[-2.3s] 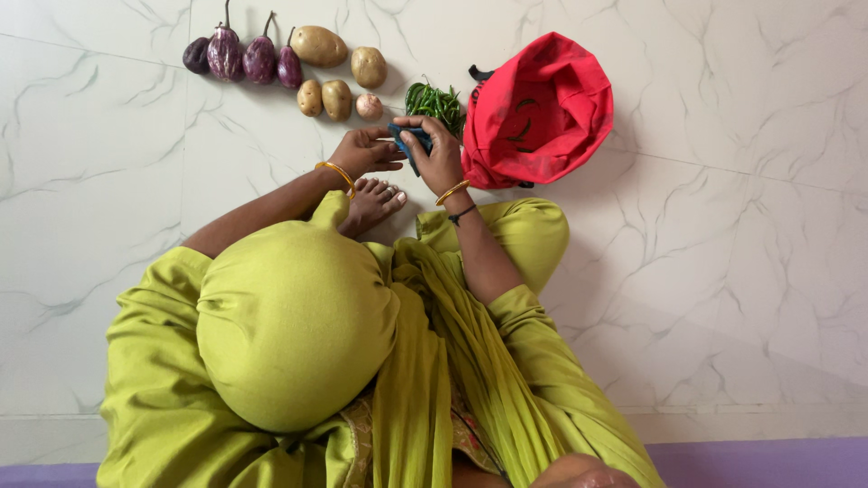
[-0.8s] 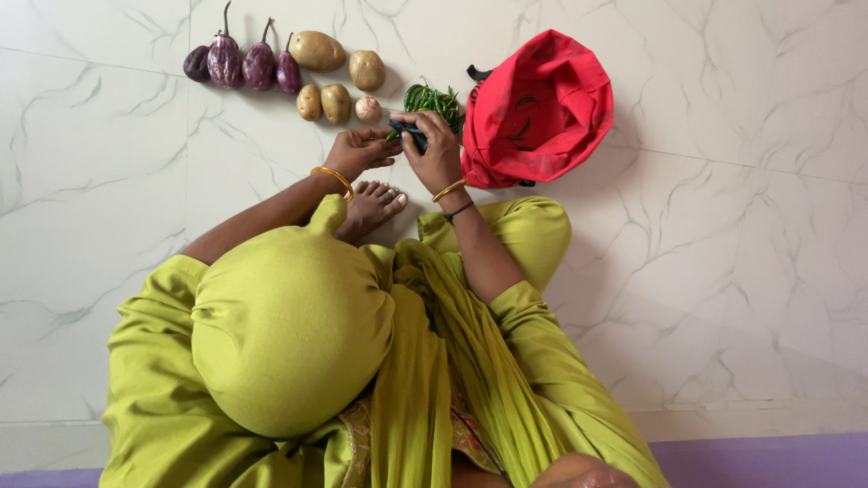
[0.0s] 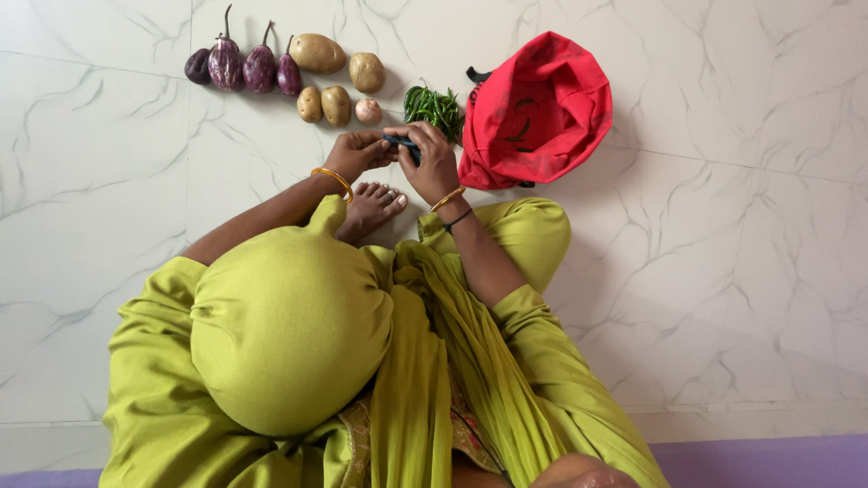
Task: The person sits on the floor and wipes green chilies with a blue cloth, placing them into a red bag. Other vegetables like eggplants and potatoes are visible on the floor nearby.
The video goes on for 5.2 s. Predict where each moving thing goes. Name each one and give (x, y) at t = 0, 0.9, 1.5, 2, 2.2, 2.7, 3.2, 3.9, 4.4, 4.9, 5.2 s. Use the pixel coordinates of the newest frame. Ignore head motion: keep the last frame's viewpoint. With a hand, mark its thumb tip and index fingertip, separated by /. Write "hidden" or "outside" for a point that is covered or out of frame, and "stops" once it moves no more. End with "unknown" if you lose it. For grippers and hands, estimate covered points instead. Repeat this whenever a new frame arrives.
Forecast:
blue cloth: (408, 146) (408, 141) (414, 140) (417, 139) (399, 149) (412, 150) (399, 155) (418, 139) (403, 169) (435, 150) (457, 144)
green chili: hidden (391, 142) (396, 128) (398, 130) (398, 129) (397, 126) (396, 127) (395, 129) (376, 122) (414, 116) hidden
left hand: (385, 145)/(392, 140) (385, 149)/(387, 137) (381, 130)/(390, 127) (385, 132)/(395, 126) (383, 132)/(391, 127) (382, 131)/(392, 124) (376, 130)/(383, 132) (377, 132)/(387, 133) (365, 125)/(376, 120) (388, 150)/(395, 153) (388, 165)/(393, 167)
right hand: (403, 145)/(393, 130) (396, 139)/(389, 126) (403, 133)/(400, 119) (407, 129)/(406, 116) (391, 140)/(389, 125) (404, 131)/(403, 119) (391, 141)/(386, 127) (409, 125)/(408, 108) (400, 132)/(390, 126) (417, 112)/(421, 114) (443, 96)/(454, 70)

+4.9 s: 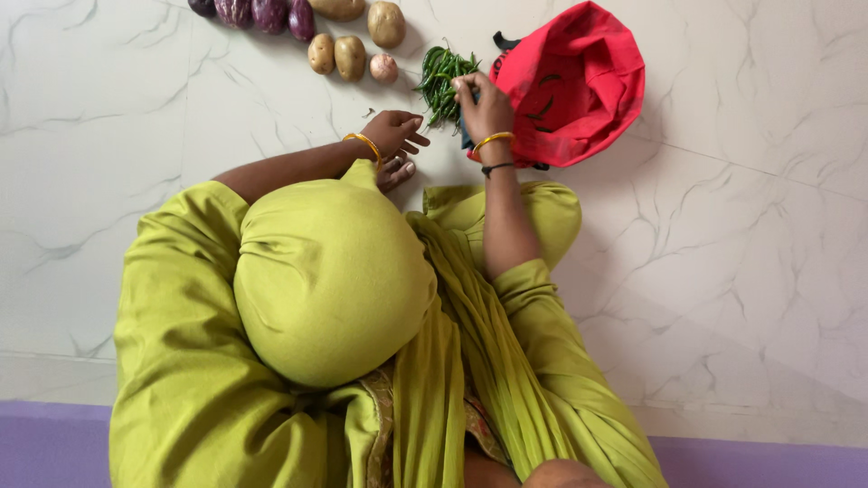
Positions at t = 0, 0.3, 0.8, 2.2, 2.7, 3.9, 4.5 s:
blue cloth: (468, 125) (491, 121) (551, 131) (470, 128) (471, 105) (431, 99) (429, 95)
left hand: (418, 120)/(422, 124) (415, 135)/(418, 139) (411, 126)/(418, 131) (450, 97)/(454, 92) (435, 98)/(435, 104) (415, 74)/(412, 77) (411, 76)/(406, 77)
right hand: (456, 82)/(458, 85) (484, 69)/(499, 44) (559, 91)/(570, 75) (448, 112)/(459, 104) (469, 96)/(481, 68) (428, 99)/(433, 86) (427, 95)/(431, 78)

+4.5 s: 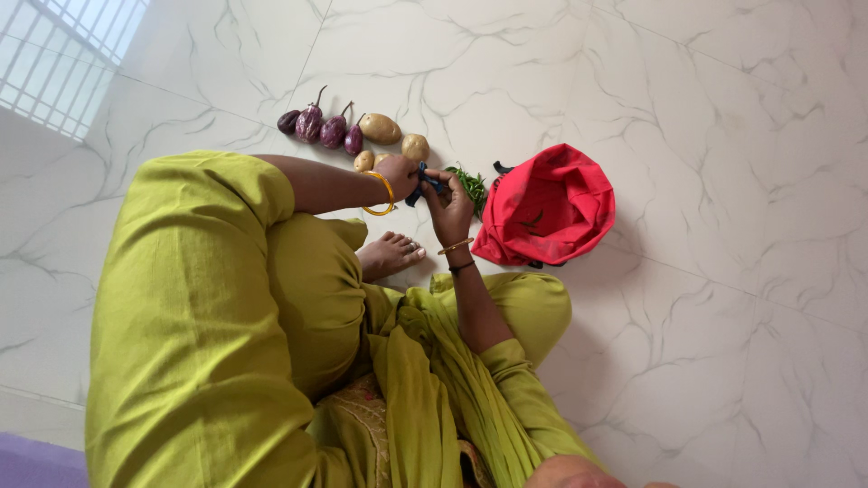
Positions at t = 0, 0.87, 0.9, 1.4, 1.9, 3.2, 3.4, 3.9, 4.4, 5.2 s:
blue cloth: (427, 184) (437, 187) (435, 186) (431, 184) (427, 190) (427, 183) (424, 185) (424, 192) (436, 200) (460, 189)
green chili: hidden (427, 174) (424, 173) (424, 162) (421, 163) (419, 166) (424, 160) (420, 166) (419, 179) (454, 174)
left hand: (416, 179)/(413, 181) (424, 169)/(425, 175) (423, 170)/(423, 173) (423, 154)/(422, 156) (420, 152)/(416, 152) (421, 154)/(418, 153) (421, 146)/(418, 146) (420, 150)/(417, 151) (420, 172)/(420, 168) (432, 214)/(421, 216)
right hand: (425, 184)/(430, 173) (446, 179)/(445, 167) (442, 180)/(442, 168) (432, 183)/(435, 169) (426, 186)/(429, 174) (423, 183)/(428, 174) (421, 184)/(425, 174) (427, 189)/(423, 182) (418, 188)/(422, 184) (457, 178)/(458, 168)

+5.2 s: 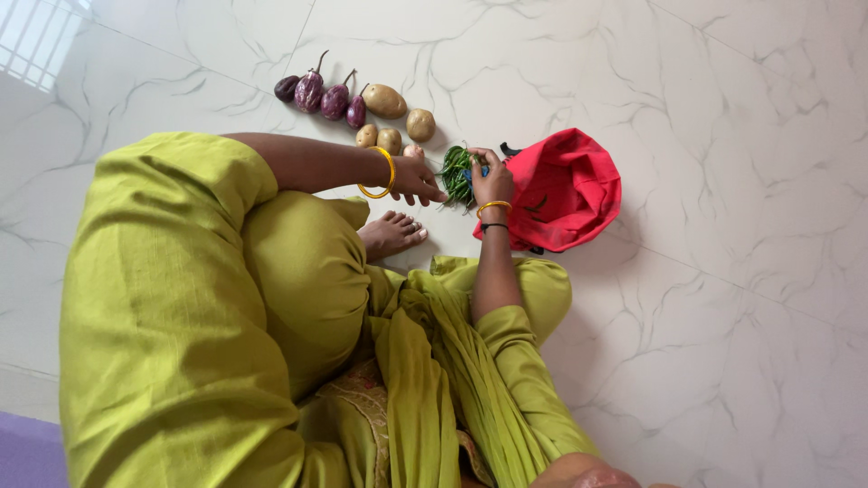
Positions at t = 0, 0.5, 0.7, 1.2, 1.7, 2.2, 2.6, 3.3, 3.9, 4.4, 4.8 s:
blue cloth: (475, 174) (469, 184) (469, 184) (488, 191) (481, 188) (521, 226) (520, 218) (535, 232) (549, 215) (485, 192) (476, 173)
left hand: (446, 199)/(432, 199) (443, 196)/(428, 197) (439, 199)/(428, 201) (437, 195)/(427, 198) (437, 197)/(427, 199) (440, 198)/(430, 202) (438, 198)/(429, 186) (433, 194)/(422, 198) (463, 207)/(452, 212) (470, 144)/(471, 168) (457, 149)/(461, 150)
right hand: (473, 162)/(474, 151) (469, 175)/(474, 160) (468, 177)/(472, 161) (485, 177)/(492, 161) (480, 179)/(492, 154) (524, 211)/(545, 196) (530, 202)/(533, 195) (536, 214)/(538, 205) (552, 200)/(557, 197) (466, 175)/(470, 170) (460, 171)/(474, 162)

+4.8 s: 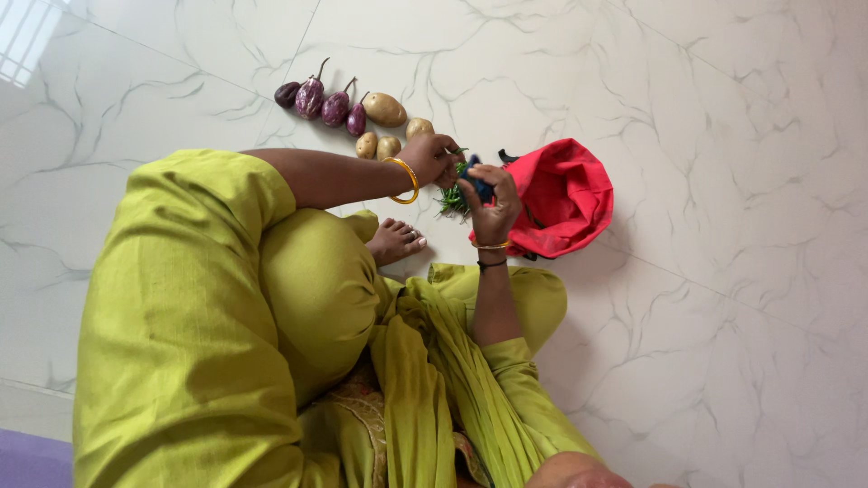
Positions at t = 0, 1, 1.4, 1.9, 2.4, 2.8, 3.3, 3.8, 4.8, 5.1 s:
blue cloth: (476, 183) (451, 186) (454, 189) (460, 187) (451, 184) (462, 179) (448, 185) (449, 181) (438, 183) (450, 183)
green chili: (458, 152) (444, 163) (449, 162) (456, 162) hidden hidden hidden hidden hidden hidden
left hand: (456, 158)/(460, 160) (440, 180)/(443, 169) (438, 180)/(448, 160) (445, 173)/(452, 168) (445, 168)/(450, 164) (448, 172)/(453, 167) (445, 164)/(448, 159) (442, 165)/(440, 168) (444, 162)/(427, 171) (441, 171)/(438, 176)
right hand: (461, 181)/(474, 172) (448, 182)/(449, 171) (450, 180)/(453, 171) (460, 175)/(465, 166) (455, 176)/(464, 159) (465, 170)/(472, 158) (452, 176)/(459, 161) (452, 172)/(459, 159) (441, 176)/(449, 159) (449, 174)/(459, 160)

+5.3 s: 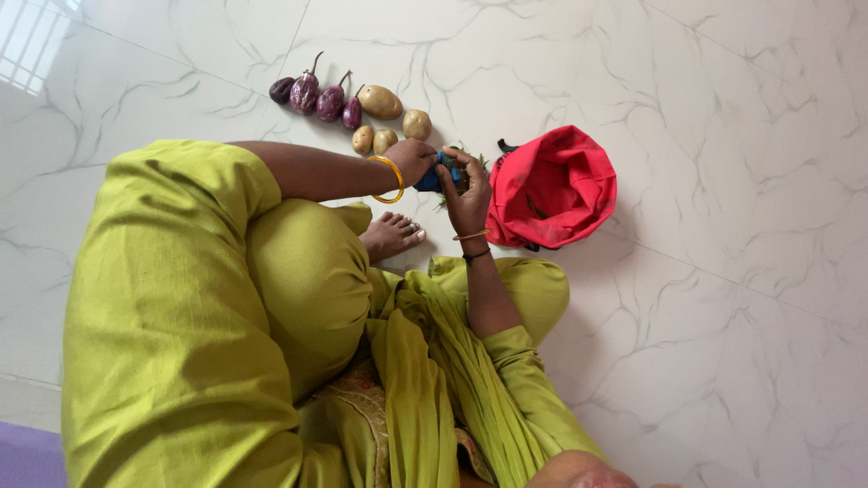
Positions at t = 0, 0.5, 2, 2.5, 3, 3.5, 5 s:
blue cloth: (438, 175) (438, 176) (442, 194) (442, 197) (463, 188) (546, 195) (538, 188)
green chili: hidden hidden (431, 174) (430, 172) (456, 167) hidden hidden
left hand: (438, 158)/(433, 164) (435, 158)/(433, 161) (430, 165)/(430, 181) (430, 173)/(427, 189) (433, 169)/(424, 188) (433, 192)/(428, 198) (447, 192)/(439, 199)
right hand: (441, 168)/(449, 152) (438, 169)/(446, 156) (447, 173)/(439, 173) (441, 169)/(430, 165) (453, 167)/(465, 169) (552, 171)/(556, 160) (540, 168)/(547, 164)

